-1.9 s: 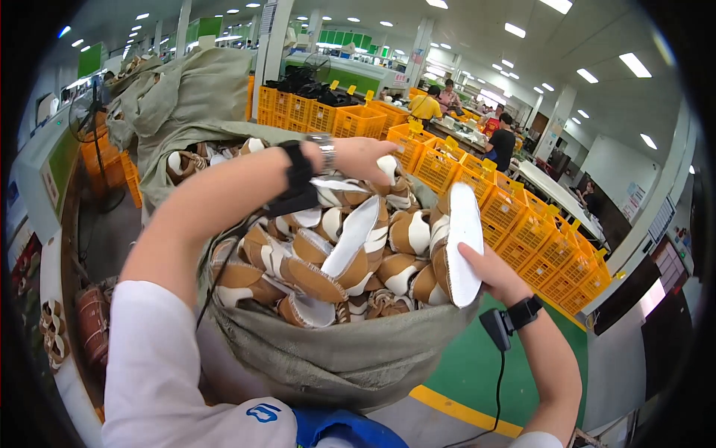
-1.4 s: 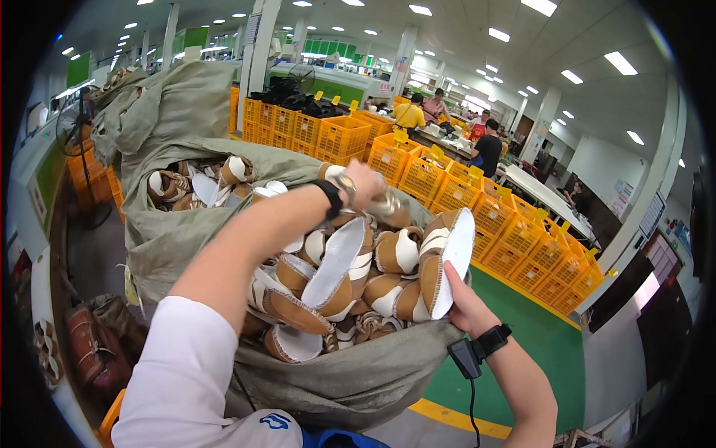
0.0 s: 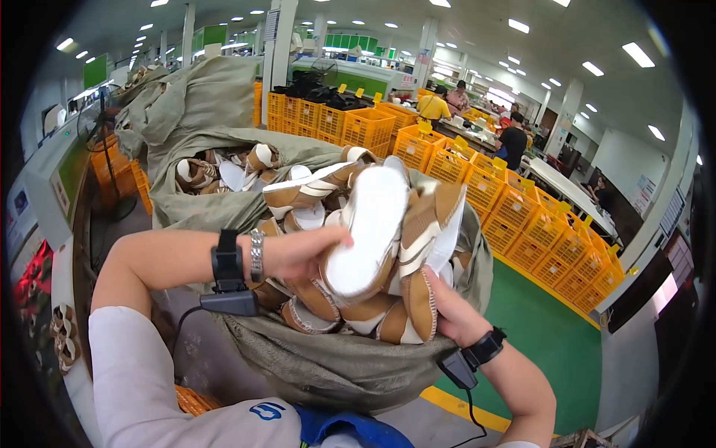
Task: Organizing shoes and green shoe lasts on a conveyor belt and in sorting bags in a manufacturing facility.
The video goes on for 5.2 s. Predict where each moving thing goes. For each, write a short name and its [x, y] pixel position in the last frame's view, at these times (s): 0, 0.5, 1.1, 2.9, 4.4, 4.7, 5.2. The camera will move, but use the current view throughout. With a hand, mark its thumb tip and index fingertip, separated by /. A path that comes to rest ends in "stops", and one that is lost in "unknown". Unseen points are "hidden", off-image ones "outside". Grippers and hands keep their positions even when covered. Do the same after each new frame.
bunch of brown and white shoes: [397, 241] [388, 239] [388, 242] [214, 248] hidden hidden hidden
left hand: [358, 243]/[371, 245] [357, 190]/[365, 220] [376, 213]/[385, 239] [152, 357]/[155, 295] unknown
right hand: [432, 260]/[414, 257] [441, 257]/[418, 261] [442, 261]/[423, 257] [306, 346]/[266, 275] unknown

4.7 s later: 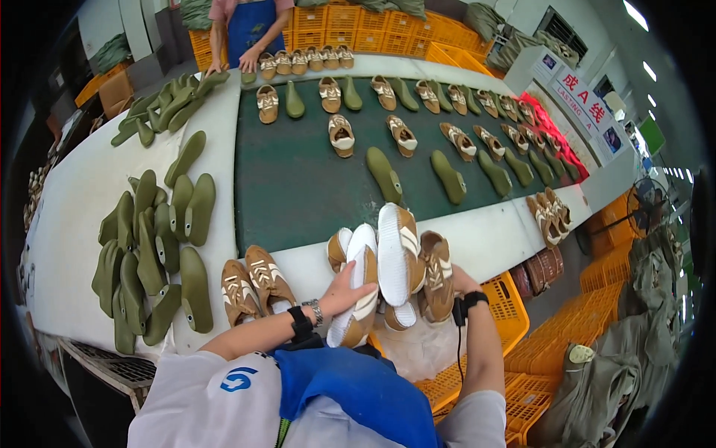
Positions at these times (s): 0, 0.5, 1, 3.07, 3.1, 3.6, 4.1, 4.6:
brown and white sneaker: hidden hidden hidden [182, 143] [178, 136] [225, 66] stops
stack of brown and white sneakers: hidden hidden hidden hidden hidden hidden [361, 255] [254, 227]
left hand: [373, 287]/[352, 261] [362, 258]/[345, 245] [330, 248]/[305, 235] [219, 265]/[226, 259] [219, 267]/[226, 260] [255, 282]/[259, 274] [279, 288]/[286, 270] [250, 260]/[254, 231]
right hand: [433, 280]/[432, 266] [446, 255]/[444, 249] [442, 258]/[449, 234] [216, 161]/[223, 132] [219, 156]/[227, 126] [353, 260]/[357, 241] [371, 274]/[378, 258] [325, 282]/[337, 255]

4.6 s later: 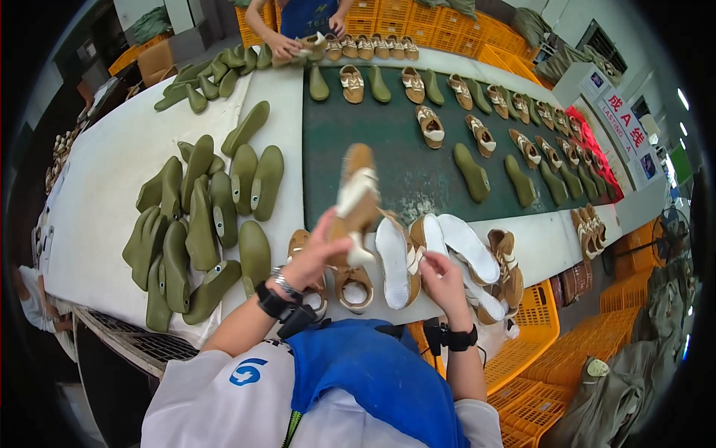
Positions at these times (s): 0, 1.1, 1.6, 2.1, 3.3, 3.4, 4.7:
stack of brown and white sneakers: [355, 207] [328, 236] [322, 241] [319, 229] [363, 236] [349, 232] [314, 233]
brown and white sneaker: [430, 241] [430, 241] [404, 223] [384, 275] stops
brown and white sneaker: [468, 248] [468, 248] [468, 248] [457, 250] [419, 271] stops
brown and white sneaker: hidden hidden hidden hidden [507, 262] [507, 262] [469, 262]
left hand: [352, 242]/[348, 211] [318, 240]/[325, 230] [304, 248]/[314, 230] [301, 236]/[312, 223] [335, 248]/[342, 245] [333, 248]/[341, 246] [281, 224]/[297, 227]
right hand: [419, 270]/[430, 245] [397, 264]/[408, 240] [400, 234]/[423, 198] [457, 283]/[479, 264] [364, 310]/[365, 295] [375, 309]/[380, 292] [473, 276]/[485, 269]

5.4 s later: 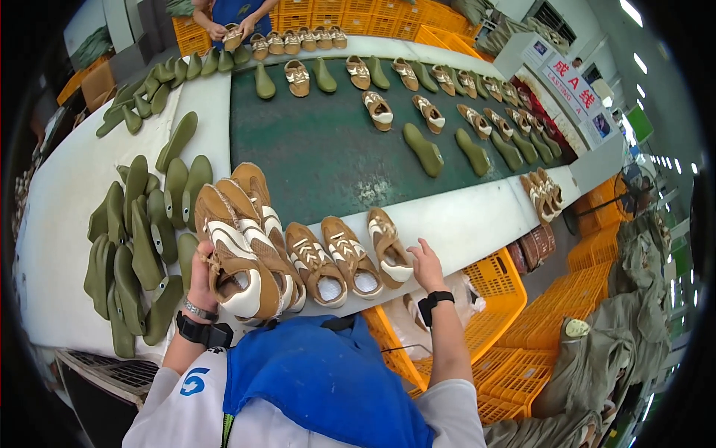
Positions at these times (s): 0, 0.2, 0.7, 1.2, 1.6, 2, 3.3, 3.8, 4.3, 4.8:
stack of brown and white sneakers: [241, 246] [256, 246] [279, 233] [270, 234] [198, 194] [132, 114] [180, 105] [180, 105] [180, 105] hidden
brown and white sneaker: [416, 311] [416, 311] [416, 311] [424, 317] [480, 275] [461, 253] [452, 251] [452, 251] [452, 251] [425, 241]
green shoe last: [199, 179] [199, 179] [199, 179] [199, 179] [199, 179] [199, 179] [229, 177] [374, 157] [375, 157] [382, 157]
left hand: [211, 244]/[234, 237] [222, 244]/[243, 240] [226, 249]/[217, 224] [216, 246]/[212, 233] [161, 210]/[173, 206] [139, 149]/[130, 120] [227, 174]/[224, 165] [271, 235]/[275, 211] [229, 282]/[225, 266] [250, 282]/[250, 262]
right hand: [420, 250]/[418, 241] [431, 263]/[429, 254] [417, 340]/[414, 342] [428, 327]/[421, 328] [493, 272]/[506, 265] [411, 235]/[415, 224] [309, 226]/[310, 209] [382, 154]/[364, 162] [371, 173]/[380, 157] [456, 248]/[446, 231]

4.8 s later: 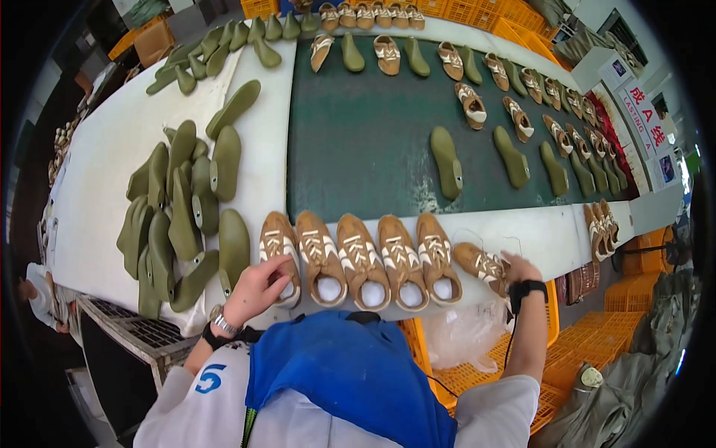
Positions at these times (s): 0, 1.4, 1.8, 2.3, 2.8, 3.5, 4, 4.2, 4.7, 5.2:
brown and white sneaker: [483, 268] [332, 243] [335, 271] [343, 255] [330, 212] [440, 136] [435, 105] stops
left hand: [292, 279]/[295, 258] [343, 247]/[342, 231] [336, 237]/[336, 214] [334, 283]/[348, 285] [333, 222]/[336, 187] [264, 256]/[260, 244] [244, 260]/[237, 243] [228, 266]/[212, 247] [236, 290]/[221, 270] [210, 286]/[192, 268]
right hand: [509, 276]/[504, 255] [380, 263]/[368, 245] [383, 283]/[368, 282] [410, 248]/[434, 219] [351, 280]/[357, 248] [442, 159]/[443, 146] [422, 149]/[421, 137] [414, 189]/[408, 178] [313, 279]/[305, 265] [235, 289]/[238, 280]

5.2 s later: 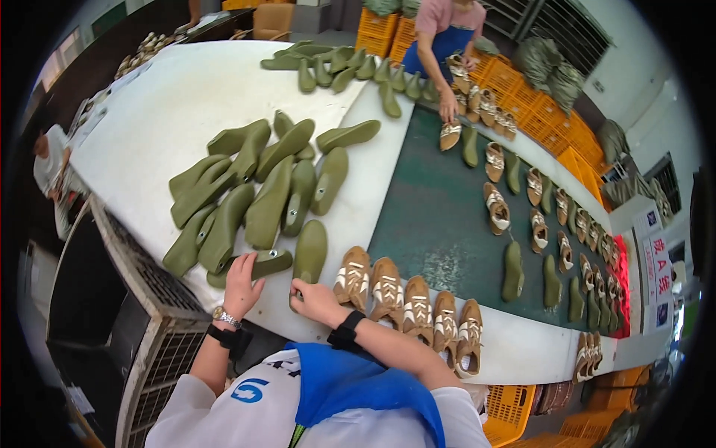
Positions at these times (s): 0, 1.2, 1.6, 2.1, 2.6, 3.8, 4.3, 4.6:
brown and white sneaker: [469, 337] [472, 335] [511, 347] [496, 351] [475, 337] [458, 250] [461, 199] [461, 199]
green shoe last: [309, 258] [472, 244] stops
green shoe last: [255, 267] [255, 267] [255, 267] [255, 267] [255, 267] [255, 267] [255, 267] [275, 259]
left hand: [262, 280]/[255, 255] [324, 274]/[331, 254] [468, 353]/[485, 333] [463, 339]/[472, 333] [434, 325]/[451, 318] [380, 278]/[384, 258] [270, 277]/[268, 253] [283, 263]/[274, 248]
right hand: [293, 295]/[297, 288] [469, 354]/[472, 330] [489, 353]/[504, 341] [468, 353]/[479, 339] [448, 347]/[445, 342] [450, 269]/[457, 259] [449, 241]/[452, 229] [436, 283]/[433, 273]

